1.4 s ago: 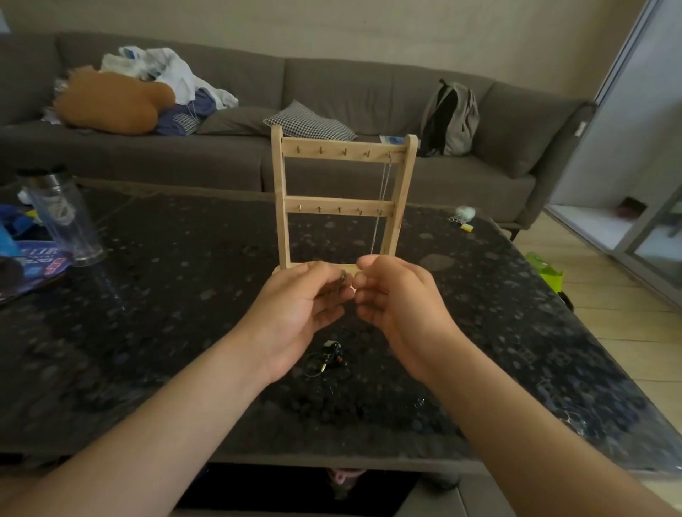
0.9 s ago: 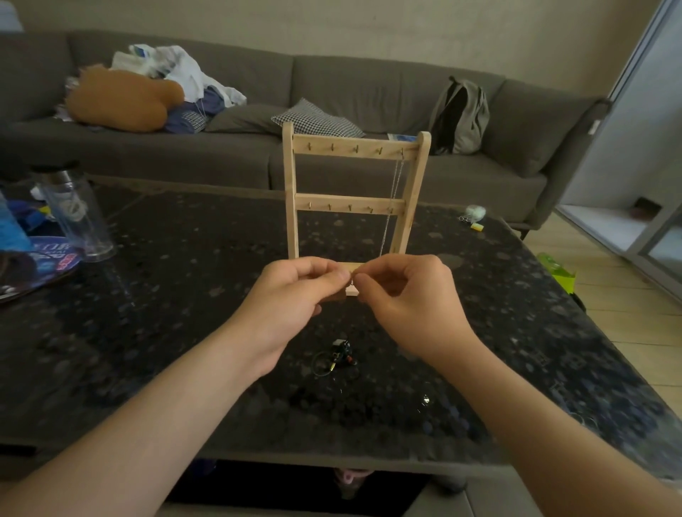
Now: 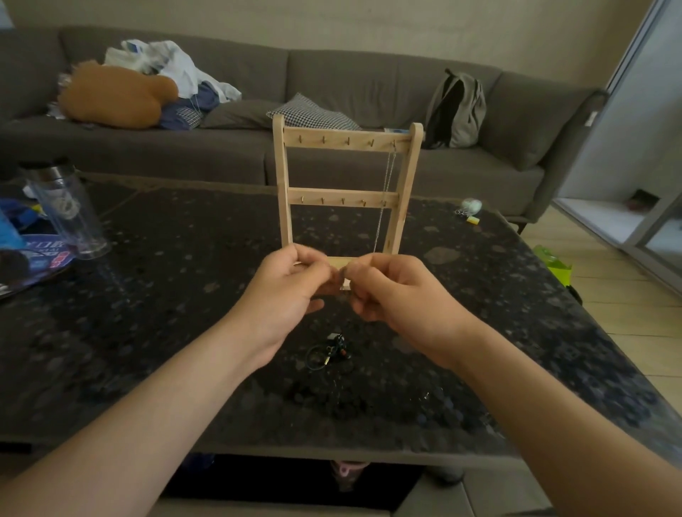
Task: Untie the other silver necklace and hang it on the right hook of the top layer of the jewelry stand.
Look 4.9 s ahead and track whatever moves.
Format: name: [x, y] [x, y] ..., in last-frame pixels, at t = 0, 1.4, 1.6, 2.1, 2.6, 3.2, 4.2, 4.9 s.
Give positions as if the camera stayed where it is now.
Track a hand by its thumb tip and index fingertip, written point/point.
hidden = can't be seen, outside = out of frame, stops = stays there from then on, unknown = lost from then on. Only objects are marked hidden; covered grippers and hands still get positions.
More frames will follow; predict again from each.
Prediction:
left hand: [328, 265]/[334, 266] [343, 262]/[358, 273] [345, 263]/[356, 265] [344, 262]/[352, 261] [348, 267]/[359, 273] [348, 270]/[358, 274] [340, 261]/[357, 273] [342, 261]/[358, 273]
right hand: [353, 265]/[346, 290] [355, 276]/[352, 277] [359, 270]/[354, 272] [356, 275]/[350, 271] [366, 280]/[348, 302] [370, 268]/[362, 297] [364, 263]/[355, 277] [360, 270]/[353, 278]

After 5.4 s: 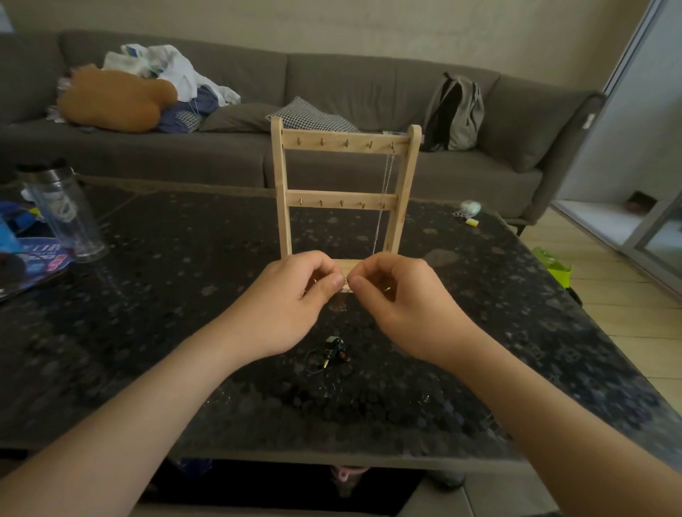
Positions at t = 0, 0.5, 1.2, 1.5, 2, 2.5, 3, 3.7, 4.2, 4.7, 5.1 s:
tangled silver necklace: [346, 287] [346, 290] [359, 281] [356, 281] [358, 278] [355, 281] [361, 284] [351, 287] [351, 291] [355, 295] [358, 278]
left hand: [343, 279]/[347, 289] [342, 296]/[347, 291] [350, 278]/[353, 277] [344, 272]/[354, 278] [353, 278]/[358, 268] [343, 275]/[352, 279] [346, 275]/[355, 286] [340, 265]/[357, 278] [348, 279]/[354, 284] [349, 287]/[351, 316] [344, 265]/[364, 282]
right hand: [356, 285]/[352, 288] [352, 279]/[345, 303] [371, 263]/[351, 283] [372, 263]/[353, 282] [366, 267]/[352, 279] [365, 269]/[355, 286] [368, 262]/[360, 297] [367, 271]/[358, 281] [361, 284]/[358, 296] [349, 298]/[363, 305] [373, 275]/[367, 294]

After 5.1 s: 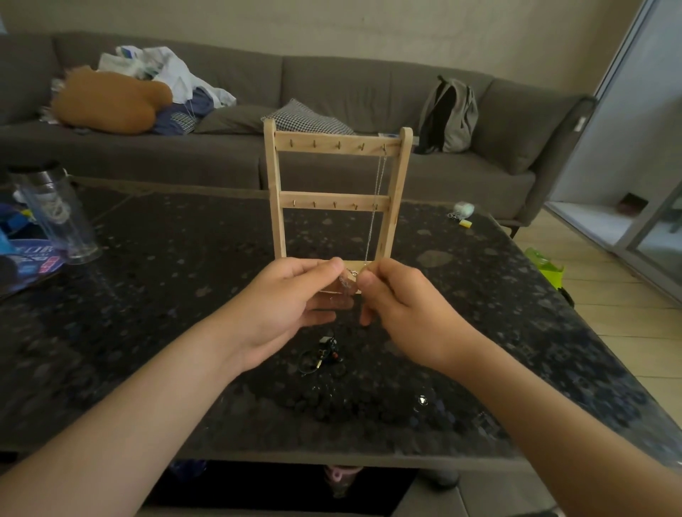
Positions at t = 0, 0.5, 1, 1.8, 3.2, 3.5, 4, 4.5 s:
tangled silver necklace: [350, 279] [348, 283] [350, 292] [346, 287] [345, 293] [348, 294] [360, 291] [355, 296]
left hand: [336, 266]/[355, 283] [337, 269]/[347, 283] [342, 291]/[343, 277] [337, 283]/[349, 276] [344, 278]/[349, 287] [339, 264]/[345, 295] [354, 291]/[359, 283] [351, 282]/[356, 286]
right hand: [364, 275]/[359, 295] [357, 272]/[345, 297] [362, 277]/[349, 299] [355, 279]/[348, 299] [358, 282]/[352, 295] [368, 277]/[363, 298] [365, 275]/[357, 293] [361, 276]/[358, 304]

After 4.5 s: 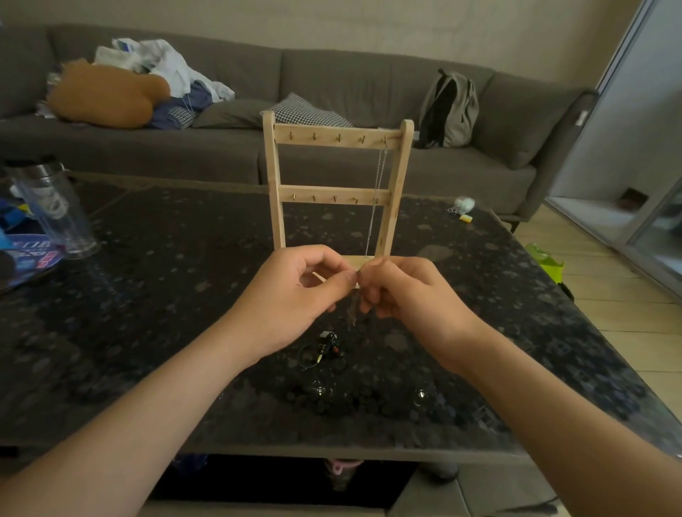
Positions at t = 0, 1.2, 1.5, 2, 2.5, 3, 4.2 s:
tangled silver necklace: [356, 290] [354, 276] [355, 276] [354, 278] [353, 282] [351, 278] [349, 277]
left hand: [351, 276]/[357, 280] [345, 271]/[352, 261] [346, 274]/[352, 259] [347, 275]/[351, 265] [346, 273]/[349, 265] [345, 270]/[347, 264] [338, 279]/[336, 261]
right hand: [362, 270]/[358, 297] [363, 272]/[361, 278] [364, 270]/[361, 278] [365, 270]/[359, 283] [362, 270]/[355, 278] [360, 272]/[353, 279] [362, 262]/[359, 284]

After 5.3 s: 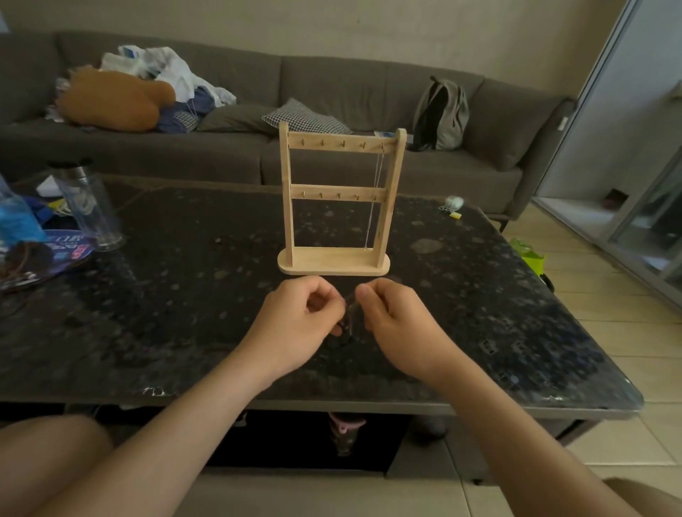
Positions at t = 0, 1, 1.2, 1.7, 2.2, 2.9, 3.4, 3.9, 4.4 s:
tangled silver necklace: [351, 309] [344, 283] [339, 292] [345, 296] [349, 291] stops
left hand: [344, 296]/[346, 302] [333, 272]/[347, 279] [329, 273]/[342, 280] [312, 269]/[325, 273] [301, 277]/[316, 269] [340, 295]/[354, 294] [341, 288]/[348, 286] [337, 291]/[343, 290] [344, 290]/[345, 291]
right hand: [358, 288]/[355, 311] [364, 265]/[353, 272] [344, 283]/[347, 272] [364, 289]/[354, 283] [361, 288]/[356, 285] [353, 286]/[349, 298] [361, 288]/[352, 299] [363, 294]/[357, 299] [365, 297]/[356, 292]

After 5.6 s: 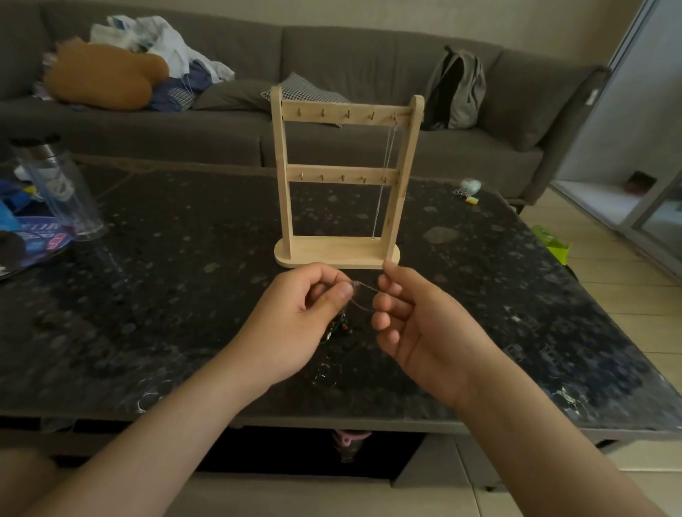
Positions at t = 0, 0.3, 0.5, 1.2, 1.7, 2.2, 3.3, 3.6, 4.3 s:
tangled silver necklace: [359, 292] [353, 290] [353, 292] [352, 306] [343, 303] [345, 304] [351, 297] [353, 295] [349, 305]
left hand: [347, 286]/[354, 293] [345, 285]/[352, 294] [342, 284]/[355, 294] [349, 306]/[343, 308] [323, 287]/[319, 293] [325, 297]/[349, 298] [345, 289]/[355, 301] stops
right hand: [382, 267]/[376, 287] [363, 290]/[358, 293] [367, 284]/[358, 294] [364, 295]/[355, 317] [365, 300]/[365, 319] [365, 286]/[353, 314] [369, 279]/[366, 300] [368, 277]/[354, 291] [354, 302]/[369, 278]

